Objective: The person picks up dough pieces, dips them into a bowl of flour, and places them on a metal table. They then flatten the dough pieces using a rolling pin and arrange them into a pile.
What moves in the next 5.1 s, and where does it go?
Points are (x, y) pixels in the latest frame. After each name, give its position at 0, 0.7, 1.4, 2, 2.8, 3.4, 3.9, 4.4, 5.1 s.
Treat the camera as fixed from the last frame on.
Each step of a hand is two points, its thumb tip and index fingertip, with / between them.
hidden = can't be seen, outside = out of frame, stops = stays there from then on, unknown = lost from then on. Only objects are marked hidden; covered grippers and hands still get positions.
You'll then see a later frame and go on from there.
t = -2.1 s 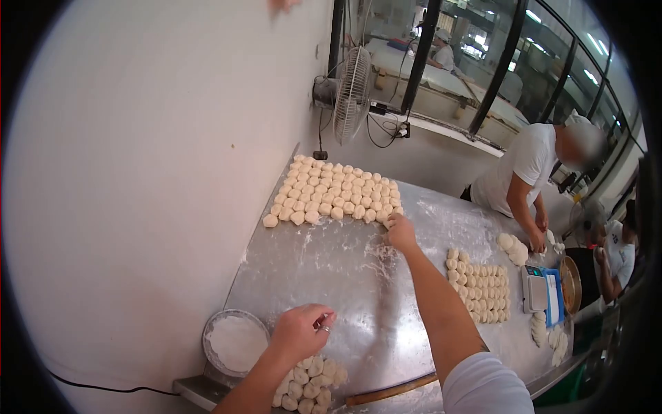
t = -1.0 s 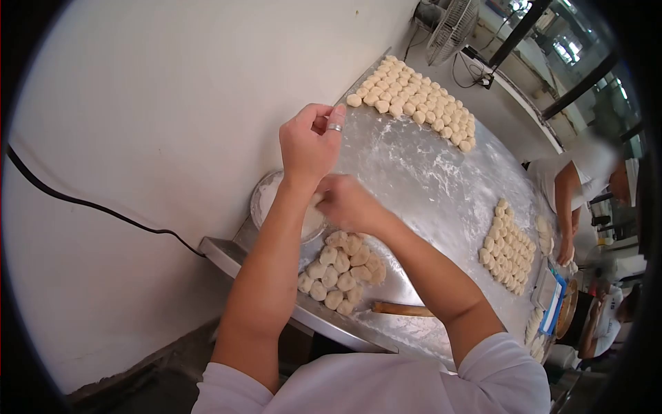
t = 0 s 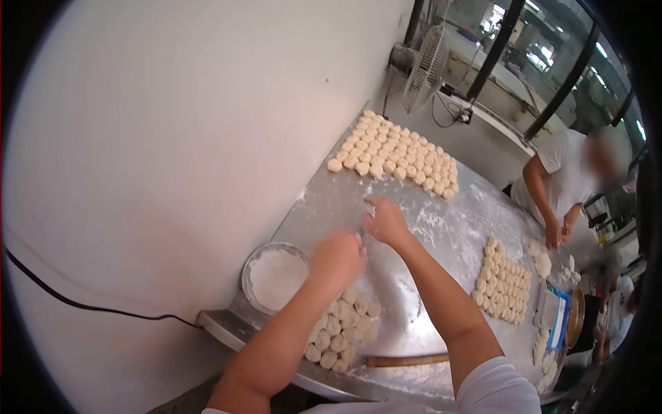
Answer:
handful of dough pieces: (363, 168) (358, 163) (360, 163) (383, 168) (330, 311) (315, 341) hidden hidden hidden
left hand: (360, 254)/(356, 251) (366, 253)/(361, 250) (363, 252)/(360, 250) (332, 204)/(325, 203) (346, 212)/(341, 210) (319, 220)/(314, 215) (311, 217)/(303, 213) (323, 228)/(321, 223) (349, 236)/(341, 240)
right hand: (368, 215)/(368, 199) (353, 167)/(354, 165) (354, 167)/(354, 165) (387, 167)/(384, 158) (336, 325)/(324, 307) (319, 355)/(309, 338) (284, 341)/(277, 336) (294, 333)/(293, 330) (328, 168)/(333, 154)

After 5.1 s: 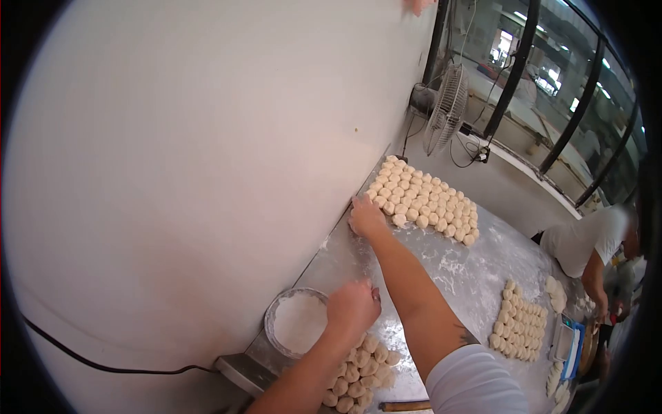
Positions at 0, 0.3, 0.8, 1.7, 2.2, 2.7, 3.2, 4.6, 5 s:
metal bowl of flour: (300, 322) (300, 322) (300, 322) (315, 305) (334, 280) stops
left hand: (374, 291)/(366, 294) (379, 293)/(371, 295) (372, 275)/(364, 277) (309, 242)/(308, 243) (289, 238)/(289, 239) (302, 241)/(299, 243) (347, 258)/(340, 260) (435, 344)/(433, 321) (317, 371)/(316, 364)
right hand: (351, 215)/(356, 201) (355, 212)/(361, 210) (372, 201)/(373, 203) (317, 312)/(309, 303) (323, 329)/(319, 326) (311, 365)/(304, 356) (334, 355)/(331, 341) (383, 380)/(383, 378) (378, 365)/(382, 356)

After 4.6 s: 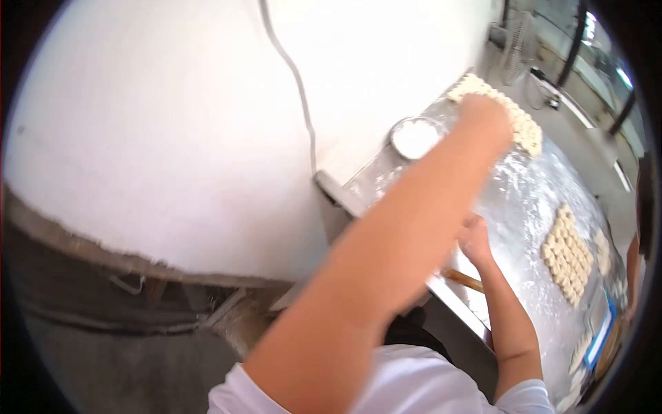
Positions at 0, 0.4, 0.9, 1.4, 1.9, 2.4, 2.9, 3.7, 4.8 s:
handful of dough pieces: (475, 115) (475, 115) (475, 115) (475, 112) (475, 105) (475, 106) (455, 131) (411, 180) hidden
left hand: (494, 143)/(492, 130) (405, 181)/(404, 179) (461, 134)/(457, 133) (469, 147)/(467, 144) (465, 141)/(463, 139) (444, 104)/(444, 101) (417, 82)/(414, 83) (451, 114)/(448, 113) (474, 146)/(473, 143)
right hand: (453, 221)/(453, 222) (452, 198)/(455, 195) (471, 131)/(482, 119) (464, 116)/(473, 104) (471, 106)/(473, 102) (478, 101)/(473, 98) (418, 143)/(412, 138) (419, 183)/(416, 176) (531, 147)/(531, 142)

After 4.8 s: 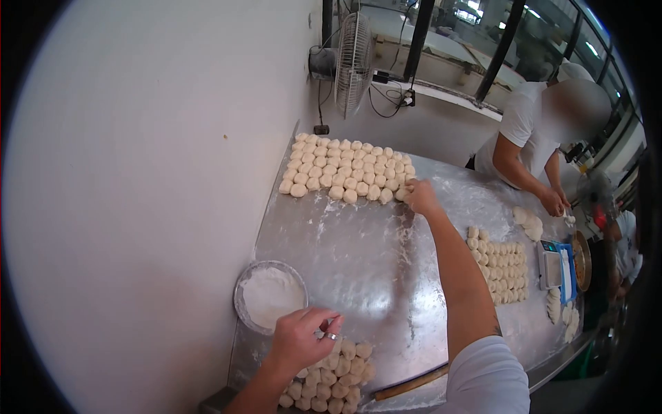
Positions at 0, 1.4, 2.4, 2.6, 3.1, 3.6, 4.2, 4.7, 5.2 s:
handful of dough pieces: (405, 193) (278, 370) hidden hidden hidden hidden hidden hidden hidden
handful of dough pieces: hidden hidden (409, 177) (404, 172) (399, 169) (403, 173) (389, 204) (261, 287) (254, 293)
left hand: (338, 319)/(335, 317) (243, 278)/(243, 280) (340, 323)/(337, 318) (346, 331)/(342, 326) (354, 327)/(351, 322) (357, 333)/(350, 327) (321, 317)/(315, 310) (256, 296)/(251, 284) (252, 298)/(247, 288)
right hand: (408, 197)/(405, 189) (291, 368)/(278, 357) (393, 209)/(398, 196) (402, 182)/(408, 167) (396, 176)/(399, 161) (403, 178)/(405, 171) (407, 200)/(392, 185) (272, 292)/(267, 277) (271, 297)/(272, 292)

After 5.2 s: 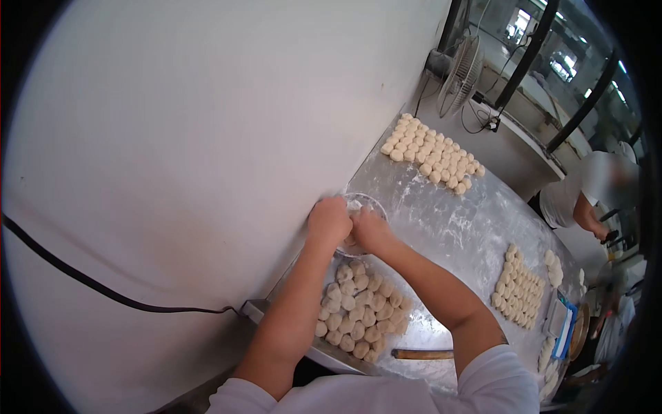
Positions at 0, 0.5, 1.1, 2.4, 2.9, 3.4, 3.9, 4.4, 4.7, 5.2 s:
handful of dough pieces: hidden hidden (454, 199) (468, 172) (472, 174) (449, 182) hidden hidden hidden hidden
left hand: (345, 218)/(342, 209) (352, 195)/(352, 190) (362, 184)/(360, 178) (423, 272)/(424, 265) (420, 265)/(419, 258) (379, 196)/(376, 194) (351, 176)/(348, 174) (377, 194)/(373, 193) (398, 213)/(394, 213) (428, 271)/(427, 266)
right hand: (355, 226)/(355, 224) (349, 234)/(349, 226) (304, 307)/(292, 293) (453, 185)/(459, 172) (462, 182)/(465, 177) (435, 196)/(427, 184) (348, 236)/(344, 229) (319, 282)/(316, 268) (407, 223)/(407, 222) (460, 178)/(460, 174)

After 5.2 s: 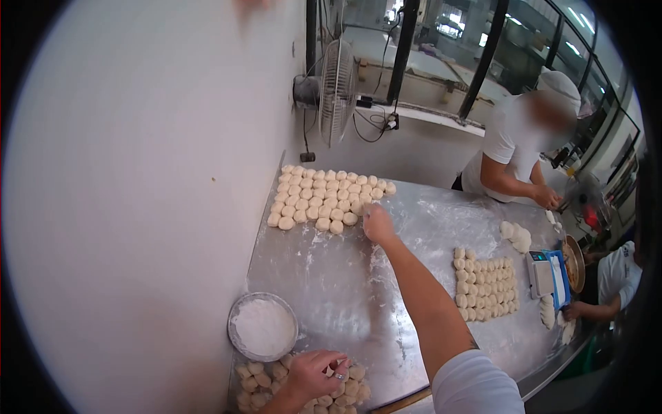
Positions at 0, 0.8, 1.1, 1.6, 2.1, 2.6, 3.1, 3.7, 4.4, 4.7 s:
metal bowl of flour: (263, 326) (263, 326) (263, 326) (263, 326) (263, 326) (263, 326) (263, 326) (259, 326) (262, 343) (262, 343)
handful of dough pieces: (388, 187) (388, 187) (374, 186) (391, 186) (276, 288) (261, 326) (352, 349) (317, 347) (263, 370) (253, 351)
left hand: (347, 360)/(343, 357) (346, 360)/(342, 356) (345, 357)/(341, 354) (344, 359)/(339, 354) (230, 331)/(229, 326) (218, 322)/(217, 318) (261, 326)/(259, 322) (281, 352)/(280, 345) (240, 315)/(241, 312) (235, 315)/(236, 316)
right hand: (365, 215)/(364, 209) (379, 199)/(379, 174) (375, 194)/(371, 174) (391, 186)/(391, 179) (284, 301)/(271, 283) (260, 341)/(255, 323) (353, 364)/(350, 343) (321, 358)/(316, 339) (275, 378)/(262, 362) (261, 360)/(254, 346)

